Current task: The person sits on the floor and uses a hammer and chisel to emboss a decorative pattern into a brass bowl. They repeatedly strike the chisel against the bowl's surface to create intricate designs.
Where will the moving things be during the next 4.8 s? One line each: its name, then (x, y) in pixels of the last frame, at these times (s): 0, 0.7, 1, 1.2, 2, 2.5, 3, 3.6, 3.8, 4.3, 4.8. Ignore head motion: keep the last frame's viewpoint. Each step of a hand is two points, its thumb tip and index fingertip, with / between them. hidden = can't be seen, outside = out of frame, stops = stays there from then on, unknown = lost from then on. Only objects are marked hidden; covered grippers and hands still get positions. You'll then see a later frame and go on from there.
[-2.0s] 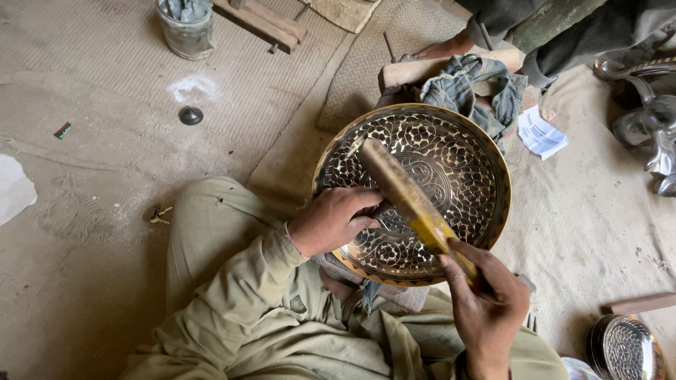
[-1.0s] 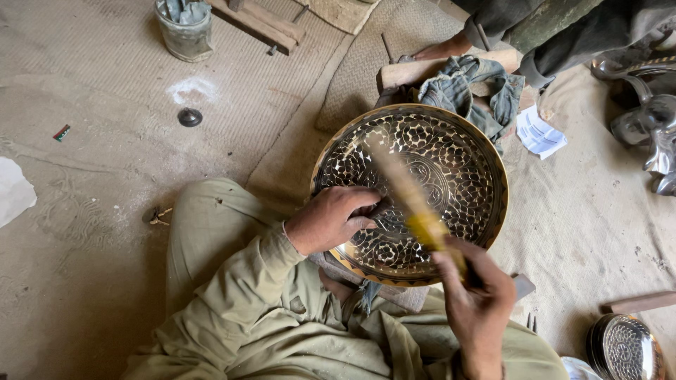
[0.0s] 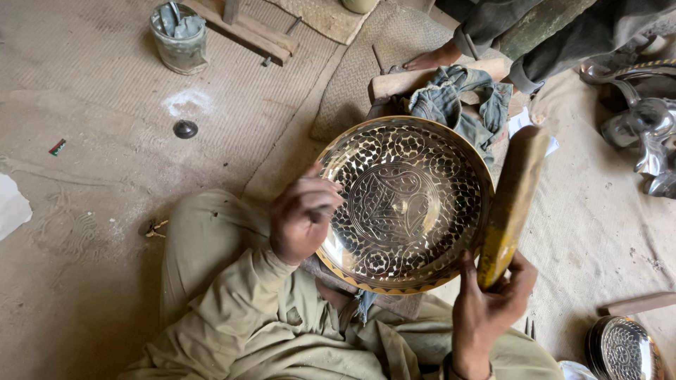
engraved brass bowl: (401, 205) (413, 190) (409, 193) (406, 196) (414, 192) stops
wooden mallet stick with yellow handle: (512, 207) (581, 212) (561, 205) (500, 213) (446, 226) (432, 231) (438, 231) (430, 232) (430, 229) (444, 225) (468, 220)
small metal chisel: (319, 213) (328, 208) (370, 234) (388, 224) (394, 224) (392, 226) (393, 223) stops
left hand: (338, 196)/(336, 195) (345, 198)/(339, 196) (386, 234)/(384, 226) (393, 242)/(394, 222) (392, 240)/(397, 218) stops
right hand: (471, 252)/(499, 249) (492, 230)/(520, 233) (492, 240)/(519, 242) (471, 271)/(513, 246) (455, 280)/(483, 260) (444, 287)/(466, 263) (447, 283)/(469, 264) (442, 286)/(462, 265) (441, 285)/(462, 264) (452, 280)/(479, 261) (473, 276)/(500, 261)

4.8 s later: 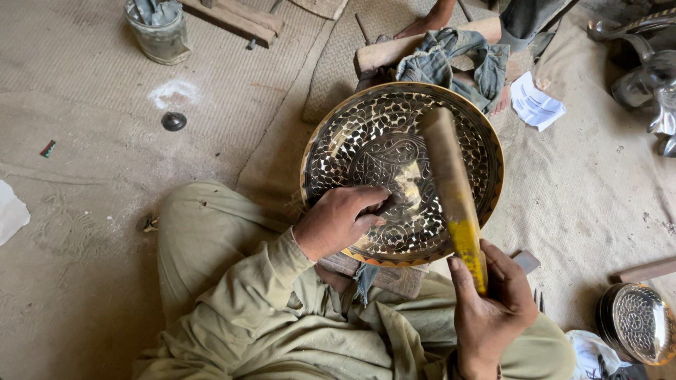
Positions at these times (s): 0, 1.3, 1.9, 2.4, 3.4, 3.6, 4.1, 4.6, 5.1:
wooden mallet stick with yellow handle: (457, 198) (443, 200) (444, 204) (440, 202) (435, 206) (436, 207) (427, 209) (434, 206) (422, 213)
right hand: (464, 255)/(492, 238) (453, 258)/(476, 239) (461, 257)/(484, 239) (455, 257)/(475, 239) (456, 257)/(475, 239) (457, 258)/(475, 241) (445, 264)/(462, 243) (455, 256)/(474, 239) (442, 263)/(457, 242)

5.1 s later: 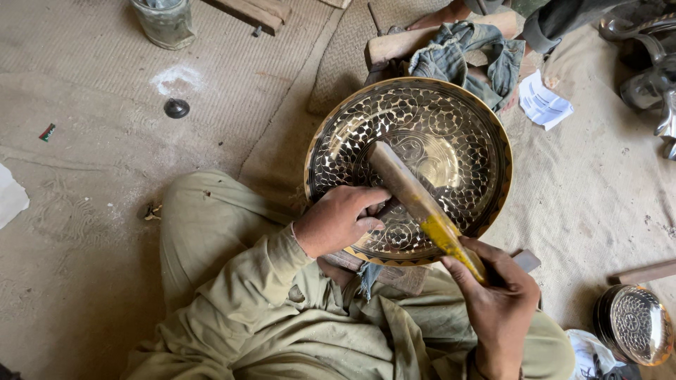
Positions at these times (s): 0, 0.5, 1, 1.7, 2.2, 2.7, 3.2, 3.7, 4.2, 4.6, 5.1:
wooden mallet stick with yellow handle: (428, 211) (441, 204) (448, 201) (426, 209) (427, 212) (435, 204) (434, 199) (454, 205) (428, 213) (429, 214) (437, 212)
right hand: (446, 262)/(463, 241) (462, 255)/(480, 237) (459, 255)/(477, 238) (444, 259)/(460, 241) (444, 259)/(461, 240) (454, 253)/(472, 236) (452, 251)/(472, 234) (468, 262)/(493, 244) (449, 263)/(465, 247) (452, 264)/(468, 248) (454, 264)/(463, 252)

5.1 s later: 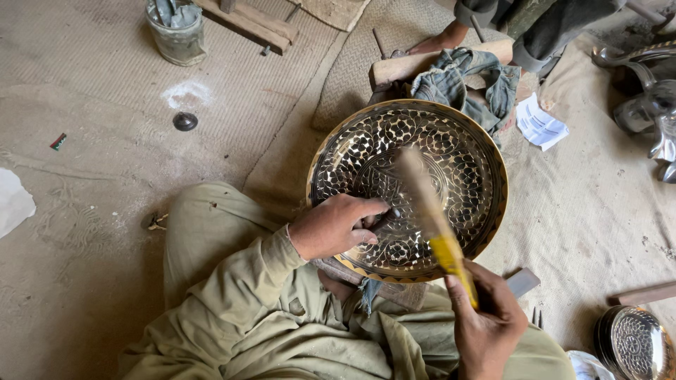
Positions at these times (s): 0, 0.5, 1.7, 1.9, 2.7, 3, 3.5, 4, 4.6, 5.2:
wooden mallet stick with yellow handle: (436, 226) (426, 231) (444, 227) (430, 231) (439, 229) (437, 227) (423, 231) (427, 229) (434, 229) (429, 227)
small metal chisel: (384, 218) (381, 218) (383, 220) (380, 220) (383, 220) (381, 220) (377, 217) (375, 218) (377, 219) (370, 218)
right hand: (452, 277)/(462, 266) (445, 279)/(460, 264) (463, 279)/(479, 267) (450, 279)/(463, 266) (454, 280)/(473, 266) (457, 280)/(472, 267) (440, 285)/(452, 269) (449, 280)/(465, 265) (456, 281)/(471, 266) (450, 279)/(466, 265)

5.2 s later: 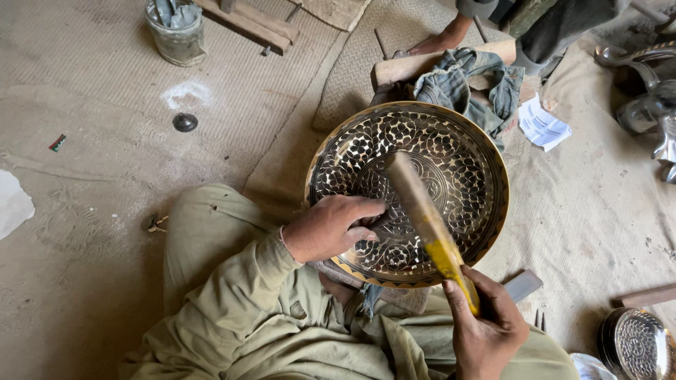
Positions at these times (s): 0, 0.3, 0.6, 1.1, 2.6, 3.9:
wooden mallet stick with yellow handle: (434, 230) (426, 233) (436, 229) (448, 227) (438, 229) (428, 228)

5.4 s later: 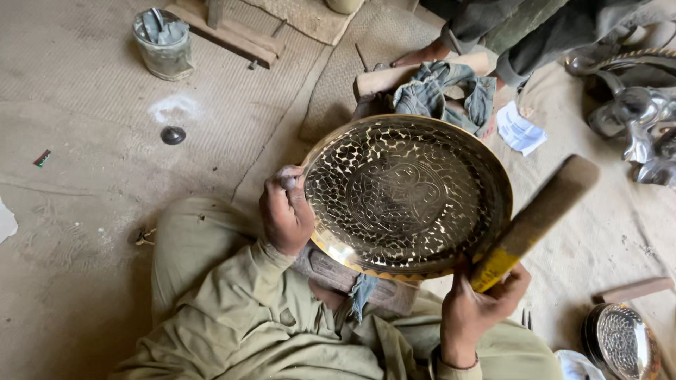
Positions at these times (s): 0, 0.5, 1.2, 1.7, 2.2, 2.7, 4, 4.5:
wooden mallet stick with yellow handle: (533, 223) (501, 206) (463, 211) (447, 231) (444, 240) (448, 234) (440, 242) (449, 238)
small metal chisel: (288, 183) (305, 190) (368, 231) stops
left hand: (296, 179)/(297, 170) (301, 179)/(307, 166) (376, 255)/(369, 229) (375, 250)/(365, 228) (374, 248)/(369, 223) (374, 249)/(366, 228) stops
right hand: (462, 254)/(500, 256) (453, 246)/(482, 242) (447, 252)/(462, 221) (464, 256)/(455, 214) (464, 261)/(443, 221) (474, 255)/(461, 217) (457, 262)/(441, 225) (475, 257)/(464, 221)

